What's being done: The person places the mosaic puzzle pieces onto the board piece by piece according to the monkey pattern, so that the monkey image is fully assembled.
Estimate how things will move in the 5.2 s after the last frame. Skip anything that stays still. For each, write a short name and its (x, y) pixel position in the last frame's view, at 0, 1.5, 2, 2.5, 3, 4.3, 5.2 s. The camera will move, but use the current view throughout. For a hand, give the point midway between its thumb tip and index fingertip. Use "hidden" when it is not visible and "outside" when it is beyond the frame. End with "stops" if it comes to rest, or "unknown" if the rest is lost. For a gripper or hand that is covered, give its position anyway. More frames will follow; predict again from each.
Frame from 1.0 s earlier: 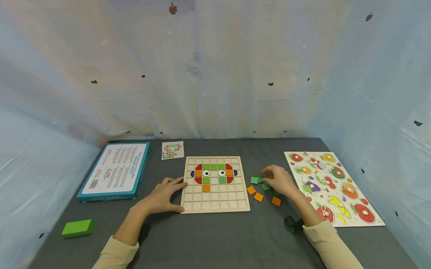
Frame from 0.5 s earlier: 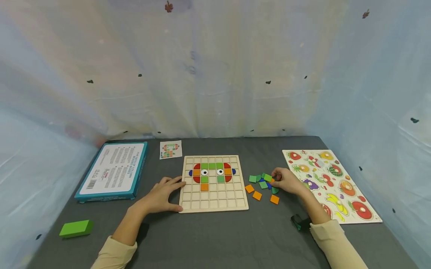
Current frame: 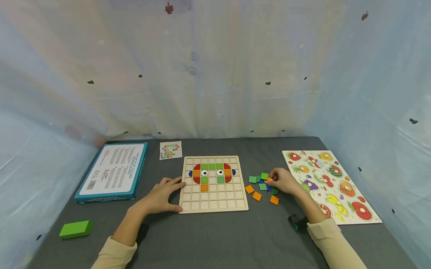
orange square tile: (269, 180) (213, 189) stops
orange square tile: (274, 200) (274, 200) (274, 200) (274, 200) (266, 196) (213, 196) (212, 196)
right hand: (267, 182) (209, 188) (245, 184) (269, 202) (261, 197) (213, 194) (253, 197)

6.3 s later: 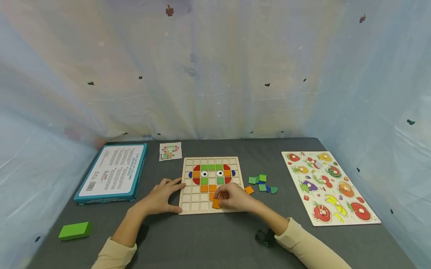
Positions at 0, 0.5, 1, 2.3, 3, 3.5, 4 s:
green square tile: (252, 180) (252, 180) (252, 180) (253, 180) (212, 188) (205, 195) (204, 197)
right hand: (213, 203) (211, 206) (209, 206) (248, 181) (209, 185) (200, 193) (200, 198)

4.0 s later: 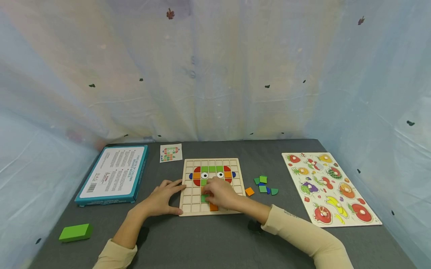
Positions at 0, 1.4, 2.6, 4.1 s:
green square tile: (263, 189) (262, 190) (204, 206) (205, 207)
right hand: (201, 199) (261, 192) (200, 206) (208, 219)

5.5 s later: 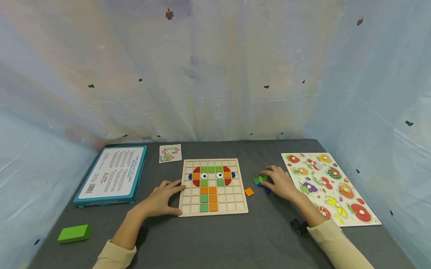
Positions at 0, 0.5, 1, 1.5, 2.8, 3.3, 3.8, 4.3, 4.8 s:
lime green square tile: (263, 179) (262, 181) (260, 183) (217, 183) (194, 199) stops
right hand: (259, 180) (259, 183) (257, 185) (213, 186) (192, 211) (202, 206) (264, 189) (270, 195) (265, 195)

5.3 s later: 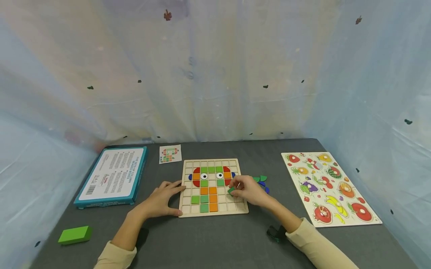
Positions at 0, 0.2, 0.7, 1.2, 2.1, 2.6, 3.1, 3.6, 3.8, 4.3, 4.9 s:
green quarter-circle tile: (232, 191) (225, 197) (221, 198) stops
green quarter-circle tile: (263, 178) (263, 178) (263, 178) (261, 179) (256, 180) (256, 180) (255, 180) (242, 169) (220, 175) (196, 189) (195, 192)
right hand: (228, 192) (219, 195) (216, 197) (250, 176) (258, 182) (258, 184) (252, 181) (236, 172) (219, 177) (193, 190) (191, 193)

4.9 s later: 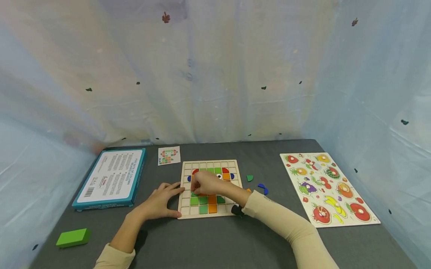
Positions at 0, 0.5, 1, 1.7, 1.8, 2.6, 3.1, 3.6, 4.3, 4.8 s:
green quarter-circle tile: (250, 178) (250, 178) (250, 177) (245, 172) (241, 171) (194, 200) (217, 182) (252, 169) stops
orange square tile: (249, 191) (249, 191) (249, 191) (249, 191) (249, 191) (249, 191) (249, 191) (249, 191) (238, 184) (194, 207)
right hand: (190, 194) (211, 178) (246, 177) (241, 174) (236, 174) (189, 203) (211, 184) (246, 172) (234, 188) (189, 207)

